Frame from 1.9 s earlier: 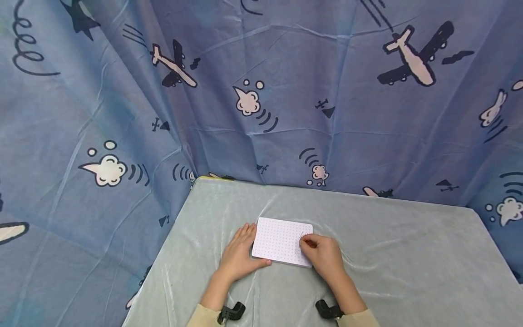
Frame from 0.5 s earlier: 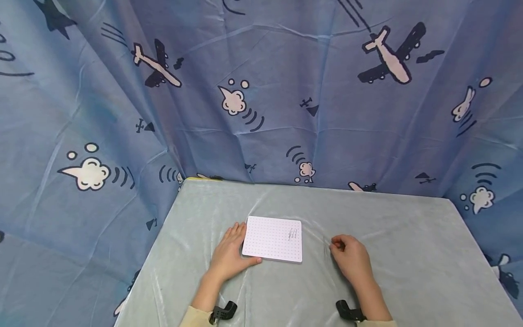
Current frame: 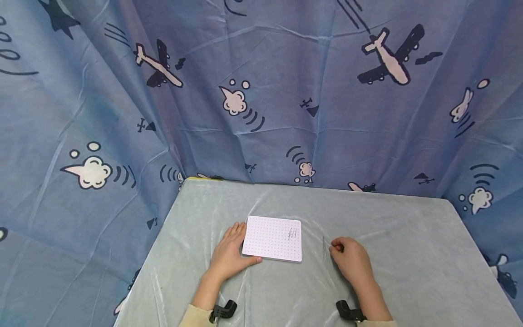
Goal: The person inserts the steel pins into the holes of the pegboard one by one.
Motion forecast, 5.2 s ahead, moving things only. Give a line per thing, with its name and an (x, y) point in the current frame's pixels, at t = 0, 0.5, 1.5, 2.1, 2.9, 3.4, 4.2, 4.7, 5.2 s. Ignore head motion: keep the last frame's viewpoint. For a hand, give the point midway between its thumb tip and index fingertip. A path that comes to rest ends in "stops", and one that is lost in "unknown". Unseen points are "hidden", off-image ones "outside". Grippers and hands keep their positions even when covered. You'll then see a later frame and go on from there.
thin steel pin: hidden (328, 246) (316, 238) (296, 234) (292, 235) (291, 235) hidden hidden hidden
right hand: (340, 246) (341, 250) (327, 239) (306, 237) (302, 237) (302, 238) (319, 235) (329, 240) (333, 248)

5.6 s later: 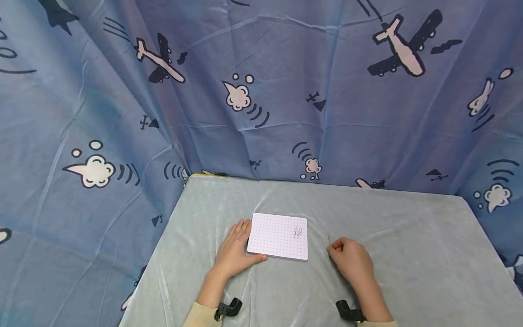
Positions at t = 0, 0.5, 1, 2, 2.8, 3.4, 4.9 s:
thin steel pin: (329, 243) (329, 245) (330, 243) (308, 231) (302, 232) (300, 232) hidden
right hand: (339, 249) (342, 249) (341, 243) (318, 231) (312, 234) (311, 235) (338, 241)

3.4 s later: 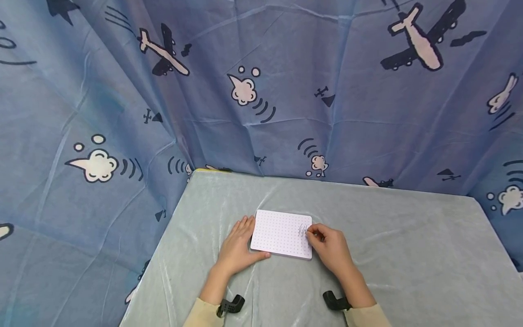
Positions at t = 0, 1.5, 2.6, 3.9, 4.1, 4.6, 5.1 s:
thin steel pin: hidden hidden (334, 243) (331, 238) (327, 235) (311, 236) (301, 236)
right hand: (316, 234) (344, 240) (346, 248) (344, 241) (340, 240) (324, 239) (312, 238)

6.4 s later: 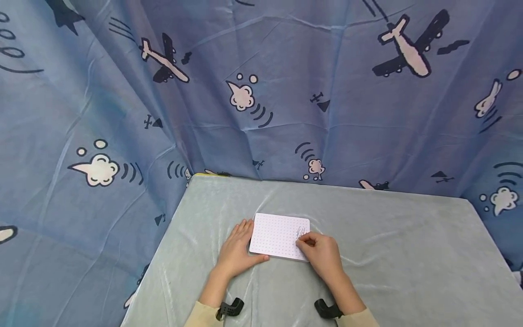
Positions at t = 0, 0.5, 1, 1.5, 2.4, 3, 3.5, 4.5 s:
thin steel pin: hidden hidden hidden hidden (333, 248) (325, 237) (309, 235) (300, 237)
right hand: (307, 242) (331, 237) (347, 243) (343, 252) (345, 252) (335, 240) (320, 238) (312, 238)

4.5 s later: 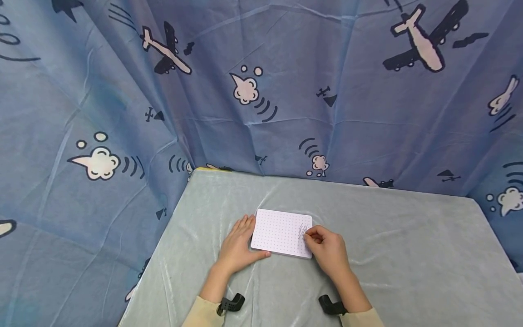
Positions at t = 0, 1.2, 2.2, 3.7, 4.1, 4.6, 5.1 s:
thin steel pin: hidden hidden hidden (332, 234) (333, 228) (314, 232) (308, 235)
right hand: (314, 236) (315, 238) (342, 241) (342, 235) (342, 228) (325, 232) (319, 236)

